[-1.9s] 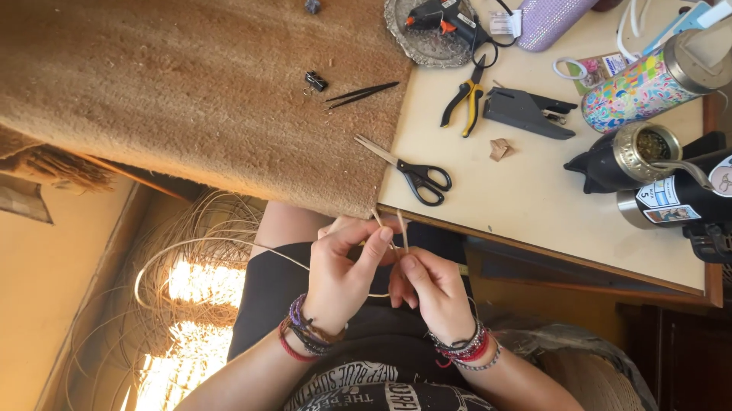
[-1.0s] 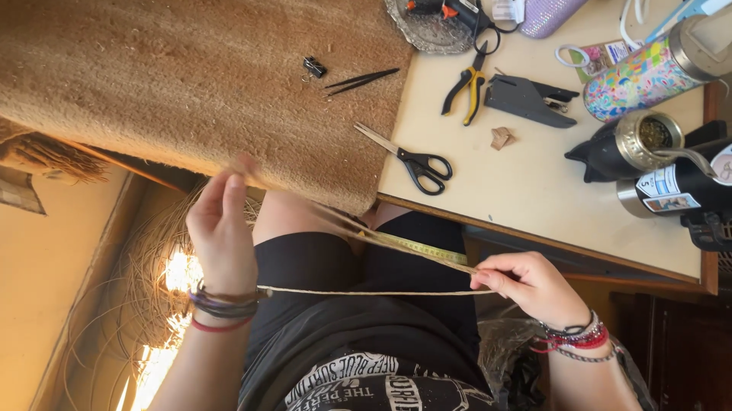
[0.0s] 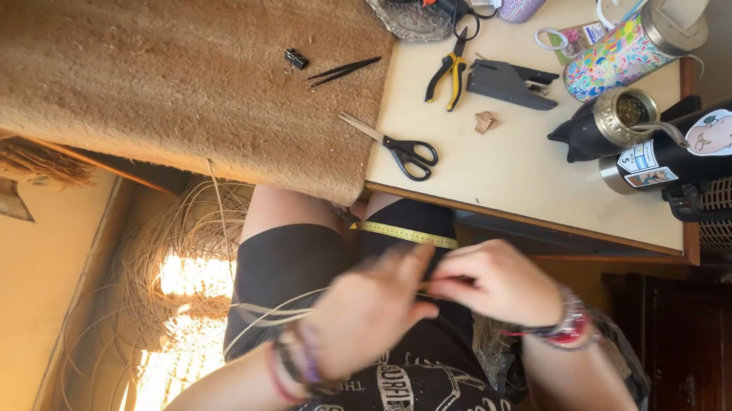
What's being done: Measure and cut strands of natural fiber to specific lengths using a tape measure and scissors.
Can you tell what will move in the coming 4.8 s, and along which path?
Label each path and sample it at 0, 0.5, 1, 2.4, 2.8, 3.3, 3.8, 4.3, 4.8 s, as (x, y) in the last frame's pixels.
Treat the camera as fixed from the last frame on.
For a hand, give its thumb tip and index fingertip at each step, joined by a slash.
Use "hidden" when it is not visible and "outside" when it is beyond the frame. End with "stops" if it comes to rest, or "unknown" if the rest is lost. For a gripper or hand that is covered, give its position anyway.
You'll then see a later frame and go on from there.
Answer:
bunch of natural fiber strands: (423, 291) (387, 202) (397, 226) (390, 209) (409, 252) (369, 244) (362, 220) (351, 225) (362, 217)
left hand: (432, 313)/(428, 245) (273, 234)/(242, 240) (280, 231)/(274, 238) (267, 203)/(263, 217) (417, 262)/(394, 261) (362, 281)/(328, 201) (255, 217)/(255, 225) (271, 232)/(260, 191) (361, 225)/(355, 227)
right hand: (430, 292)/(434, 294) (523, 250)/(512, 256) (526, 245)/(514, 252) (511, 231)/(500, 235) (415, 256)/(414, 255) (432, 248)/(428, 247) (462, 233)/(452, 239) (451, 229)/(443, 239) (415, 172)/(412, 150)

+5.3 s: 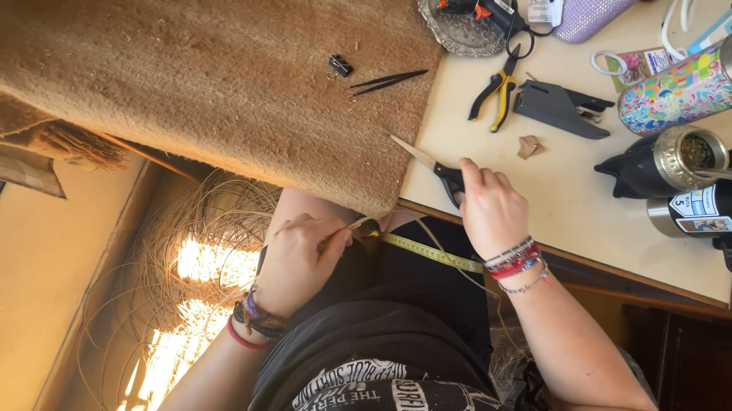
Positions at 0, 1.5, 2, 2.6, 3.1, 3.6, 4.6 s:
black-handled scissors: (440, 171) (436, 191) (436, 168) stops
bunch of natural fiber strands: (349, 229) (372, 240) (392, 225) (392, 225) (406, 243) (429, 246) (450, 241)
left hand: (348, 235)/(346, 236) (372, 245)/(379, 258) (390, 227)/(407, 244) (386, 217)/(407, 229) (261, 172)/(188, 142) (338, 251)/(362, 236) (318, 243)/(303, 217)
right hand: (468, 199)/(465, 161) (449, 218)/(449, 175) (408, 240)/(397, 238) (396, 235)/(386, 261) (464, 262)/(466, 288) (502, 269)/(487, 266) (540, 272)/(539, 280)

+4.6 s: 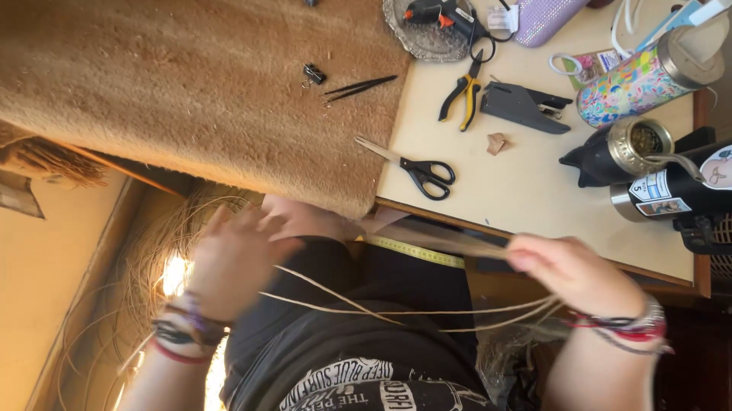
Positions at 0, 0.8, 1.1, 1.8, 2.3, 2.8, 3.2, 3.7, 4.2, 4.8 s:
black-handled scissors: (407, 166) (407, 166) (407, 166) (407, 166) (407, 166) (407, 166) (407, 166) (407, 166) (412, 171) (392, 247)
bunch of natural fiber strands: (429, 237) (418, 270) (418, 238) (418, 228) (417, 251) (408, 259) (383, 233) (404, 261) (325, 221) (345, 231)
left hand: (300, 245)/(285, 222) (402, 288)/(400, 223) (325, 246)/(346, 240) (297, 241)/(316, 232) (374, 263)/(393, 260) (422, 277)/(420, 220) (288, 228)/(292, 232) (418, 271)/(403, 245) (329, 221)/(330, 233) (337, 242)/(341, 249)
right hand: (513, 261)/(514, 269) (448, 273)/(455, 277) (505, 249)/(507, 265) (521, 244)/(515, 248) (449, 256)/(447, 258) (413, 263)/(418, 258) (482, 251)/(475, 256) (417, 259)/(399, 257) (442, 196)/(435, 163) (401, 289)/(383, 268)

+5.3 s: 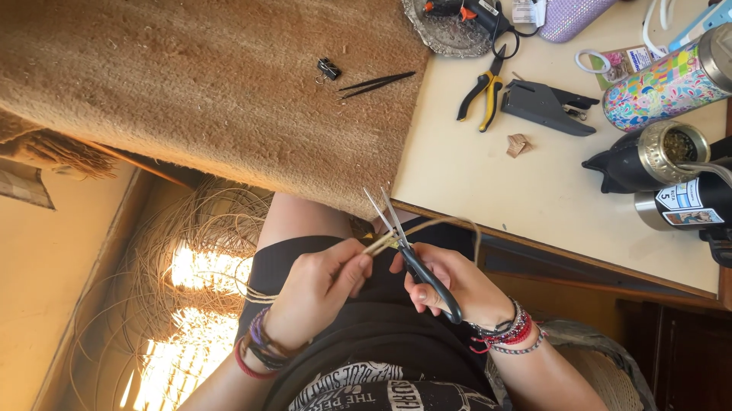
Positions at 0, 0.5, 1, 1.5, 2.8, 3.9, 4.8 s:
black-handled scissors: (411, 256) (413, 251) (414, 166) stops
bunch of natural fiber strands: (373, 248) (364, 248) (364, 237) (368, 212) (413, 267) (417, 238) (414, 228)
left hand: (366, 258)/(364, 279) (357, 265)/(359, 284) (361, 254)/(366, 275) (371, 214)/(386, 211) (409, 281)/(390, 266) (342, 241)/(333, 258) (267, 215)/(276, 220)
right hand: (408, 290)/(395, 273) (423, 289)/(407, 283) (427, 189)/(420, 177) (379, 246)/(367, 255) (438, 275)/(442, 292) (491, 257)/(473, 247) (537, 261)/(544, 275)

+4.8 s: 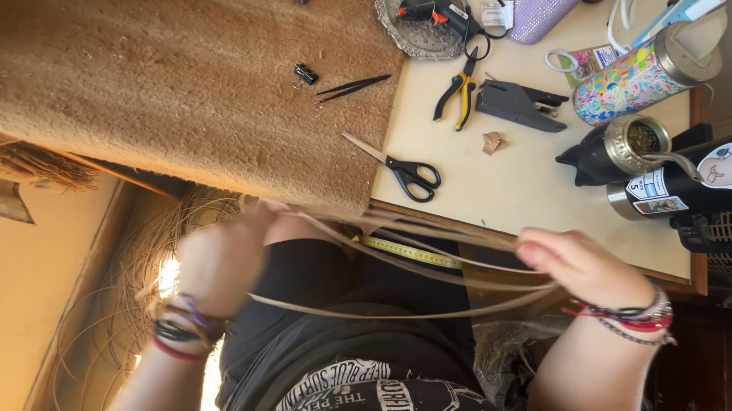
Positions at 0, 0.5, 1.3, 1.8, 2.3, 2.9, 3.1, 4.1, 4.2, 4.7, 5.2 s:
black-handled scissors: (393, 164) (393, 164) (393, 164) (393, 164) (393, 164) (393, 164) (393, 164) (430, 216) (401, 255) (392, 247) (409, 186)
bunch of natural fiber strands: (400, 226) (426, 260) (413, 230) (412, 263) (377, 256) (371, 235) (369, 257) (289, 197) (307, 205) (358, 243) (342, 226)
left hand: (254, 218)/(263, 224) (381, 271)/(400, 262) (345, 230)/(356, 203) (418, 275)/(397, 277) (385, 289)/(368, 223) (260, 232)/(274, 231) (360, 289)/(342, 217) (290, 203)/(301, 225) (308, 212)/(316, 232) (354, 253)/(345, 274) (347, 235)/(350, 267)
right hand: (521, 253)/(529, 266) (453, 264)/(458, 271) (488, 246)/(488, 250) (422, 268)/(438, 271) (405, 263)/(422, 261) (469, 253)/(454, 248) (427, 259)/(413, 255) (422, 255)/(420, 230) (404, 310)/(397, 277) (389, 284)/(385, 272) (419, 224)/(417, 182)

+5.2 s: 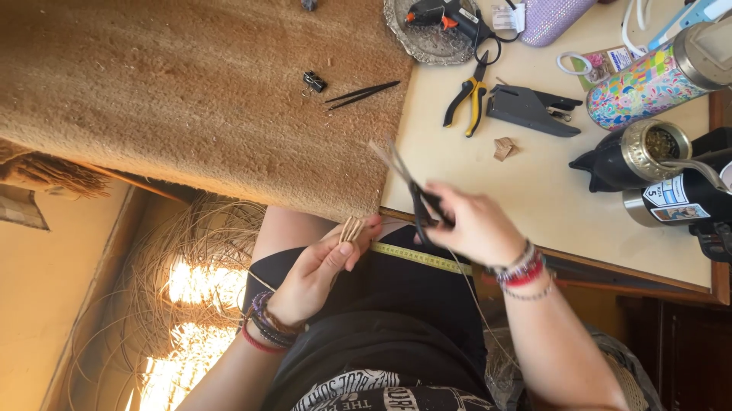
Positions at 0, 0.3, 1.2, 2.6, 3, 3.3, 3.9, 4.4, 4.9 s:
black-handled scissors: (416, 192) (411, 169) stops
bunch of natural fiber strands: (349, 233) (341, 230) (351, 213) (403, 241) (403, 268) (420, 257) (426, 280) (404, 252) (408, 242)
left hand: (354, 243)/(357, 274) (344, 241)/(347, 272) (353, 215)/(379, 221) (292, 248)/(310, 229) (374, 284)/(371, 234) (341, 258)/(350, 255) (439, 291)/(412, 287) (354, 269)/(334, 213) (282, 250)/(281, 245)
right hand: (427, 230)/(425, 186) (429, 191)/(423, 172) (381, 265)/(375, 268) (482, 267)/(463, 259) (454, 277)/(463, 284) (490, 272)/(495, 283) (434, 284)/(442, 293) (476, 276)/(479, 281) (519, 263)/(538, 279)

